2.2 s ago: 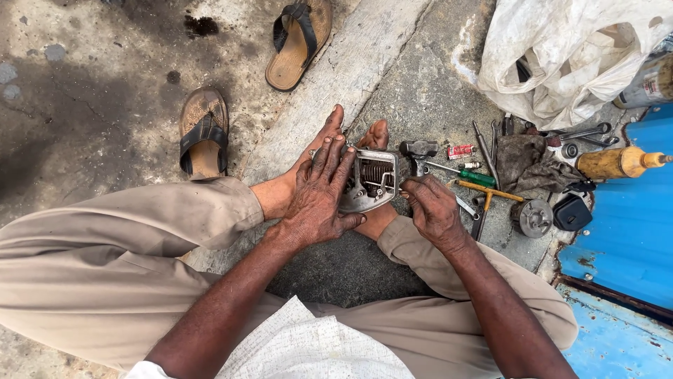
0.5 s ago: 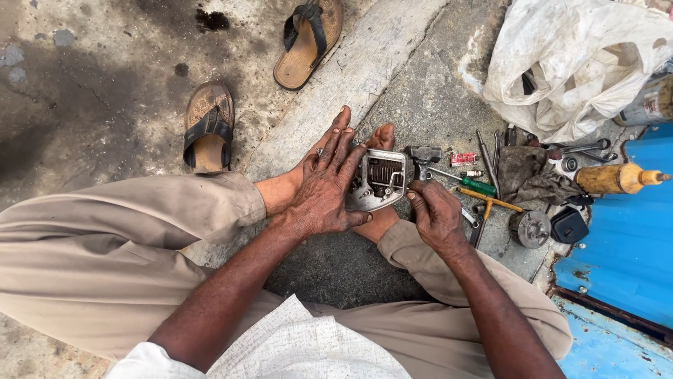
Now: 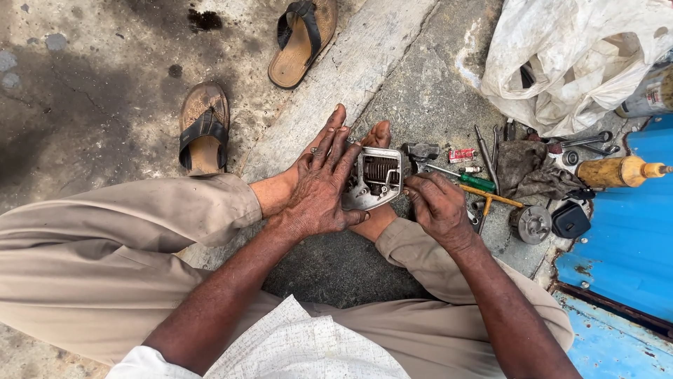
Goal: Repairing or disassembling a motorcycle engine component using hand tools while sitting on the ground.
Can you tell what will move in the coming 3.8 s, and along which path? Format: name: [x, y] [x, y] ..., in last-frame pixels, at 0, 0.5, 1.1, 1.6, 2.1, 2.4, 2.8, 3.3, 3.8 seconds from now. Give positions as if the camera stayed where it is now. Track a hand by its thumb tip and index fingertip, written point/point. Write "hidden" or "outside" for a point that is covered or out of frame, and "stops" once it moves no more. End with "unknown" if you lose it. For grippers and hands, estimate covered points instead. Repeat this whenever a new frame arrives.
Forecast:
finned metal engine part: [371, 177] [369, 176] [357, 169] [369, 164] [362, 162] [359, 167] [348, 180] [336, 177] [340, 174]
thin metal rod: [389, 185] [386, 184] [384, 169] [390, 163] [393, 161] [382, 166] [392, 168] [378, 163] [382, 160]
silver ring spanner: [467, 213] [467, 213] [467, 213] [467, 213] [467, 213] [467, 213] [467, 213] [437, 185] [465, 180]
left hand: [362, 221]/[355, 145] [362, 220]/[354, 145] [361, 211]/[342, 139] [375, 207]/[354, 135] [391, 173]/[392, 151] [378, 173]/[382, 152] [377, 150]/[380, 151] [368, 157]/[371, 159] [373, 154]/[376, 153]
right hand: [407, 191]/[407, 182] [404, 188]/[404, 187] [393, 175]/[392, 171] [396, 169]/[396, 164] [397, 168]/[395, 164] [387, 169]/[386, 168] [390, 168]/[389, 167] [430, 191]/[428, 185] [469, 202]/[466, 196]

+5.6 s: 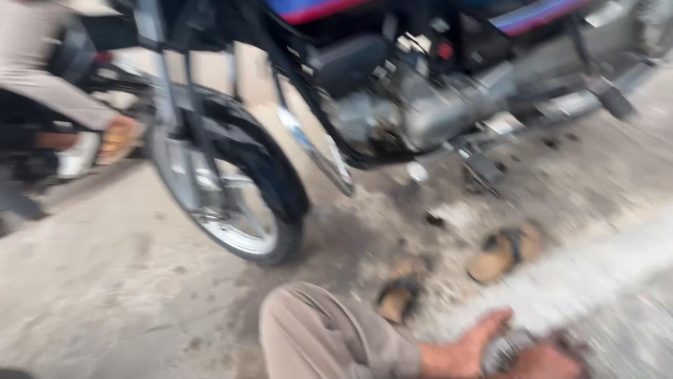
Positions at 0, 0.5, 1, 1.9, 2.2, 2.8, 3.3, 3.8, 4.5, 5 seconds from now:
finned metal engine part: [509, 351] [543, 348] [565, 367] outside outside outside outside outside [567, 377] outside
left hand: [538, 349]/[536, 336] outside outside outside outside outside outside outside outside outside
right hand: [582, 374]/[582, 360] outside outside outside outside outside outside outside outside outside

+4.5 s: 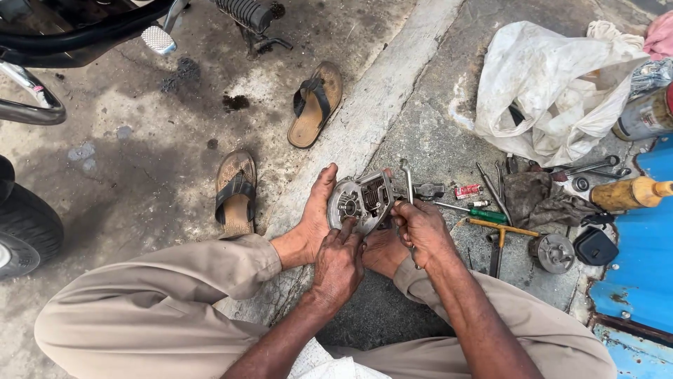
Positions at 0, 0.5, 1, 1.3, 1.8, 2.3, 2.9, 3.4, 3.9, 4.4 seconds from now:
silver ring spanner: [411, 205] [426, 209] [419, 212] [421, 211] [420, 209] [418, 214] [413, 215] [417, 209] [405, 203] [415, 201]
left hand: [361, 248]/[360, 236] [360, 252]/[360, 239] [362, 259]/[361, 233] [361, 261]/[359, 233] [361, 262]/[358, 231] [361, 260]/[359, 232] [360, 261]/[357, 232] [368, 248]/[358, 212] [377, 243]/[373, 208] [375, 243]/[374, 209]
right hand: [398, 206]/[393, 214] [415, 210]/[412, 220] [406, 213]/[413, 219] [410, 213]/[414, 216] [409, 210]/[415, 212] [408, 213]/[410, 209] [407, 216]/[406, 210] [407, 211]/[413, 211] [413, 206]/[412, 201] [403, 204]/[407, 197]

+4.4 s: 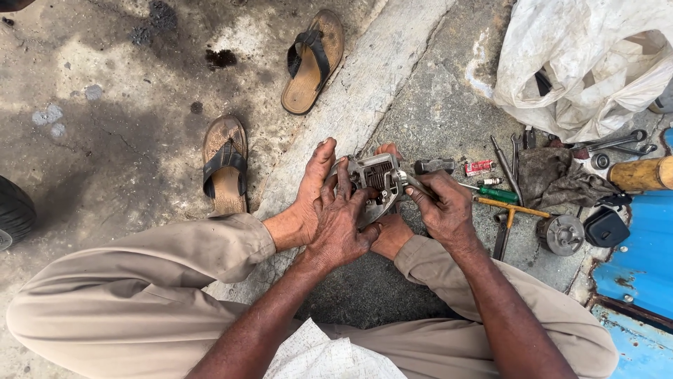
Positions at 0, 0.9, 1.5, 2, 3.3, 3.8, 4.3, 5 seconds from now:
finned metal engine part: [370, 186] [371, 188] [379, 182] [390, 176] [396, 184] [382, 197] [376, 195] [374, 195]
silver ring spanner: [423, 188] [419, 184] [414, 179] [437, 169] [437, 202] [425, 183] [415, 195] [412, 198]
left hand: [376, 234]/[375, 195] [369, 238]/[370, 193] [383, 215]/[378, 181] [407, 183]/[400, 157] [394, 189]/[397, 170] [403, 193]/[404, 175] [361, 214]/[370, 193] [361, 219]/[365, 196]
right hand: [409, 191]/[414, 184] [406, 191]/[409, 183] [405, 186]/[408, 183] [427, 188]/[419, 184] [438, 216]/[436, 199] [414, 191]/[416, 180] [410, 199]/[413, 188] [424, 196]/[416, 186]

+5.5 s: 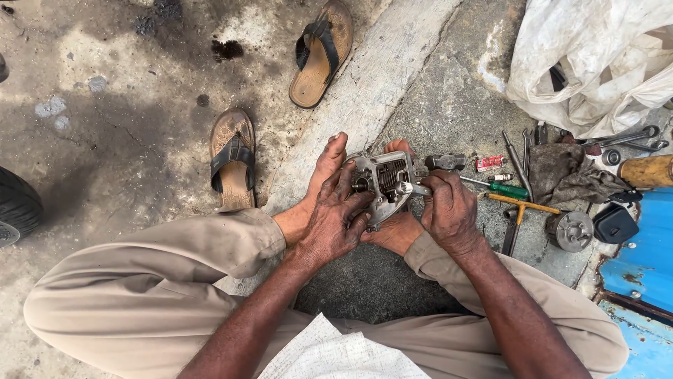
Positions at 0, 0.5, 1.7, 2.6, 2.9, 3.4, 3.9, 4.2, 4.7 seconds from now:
finned metal engine part: [382, 186] [382, 186] [385, 184] [382, 183] [381, 184] [394, 173] [372, 190] [369, 183] [374, 178]
silver ring spanner: [422, 191] [431, 188] [426, 197] [424, 187] [423, 179] [432, 161] [431, 196] [452, 199] [436, 197]
left hand: [364, 220]/[371, 198] [366, 219]/[373, 198] [366, 222]/[372, 201] [364, 223]/[371, 204] [363, 222]/[371, 203] [383, 206]/[392, 178] [418, 193]/[415, 181] [412, 193]/[410, 182] [414, 189]/[414, 174]
right hand: [430, 186]/[429, 181] [429, 186]/[435, 183] [431, 194]/[435, 190] [430, 190]/[433, 181] [425, 188]/[428, 186] [422, 180]/[424, 181] [428, 184]/[423, 183] [445, 217]/[445, 198] [449, 220]/[462, 197]

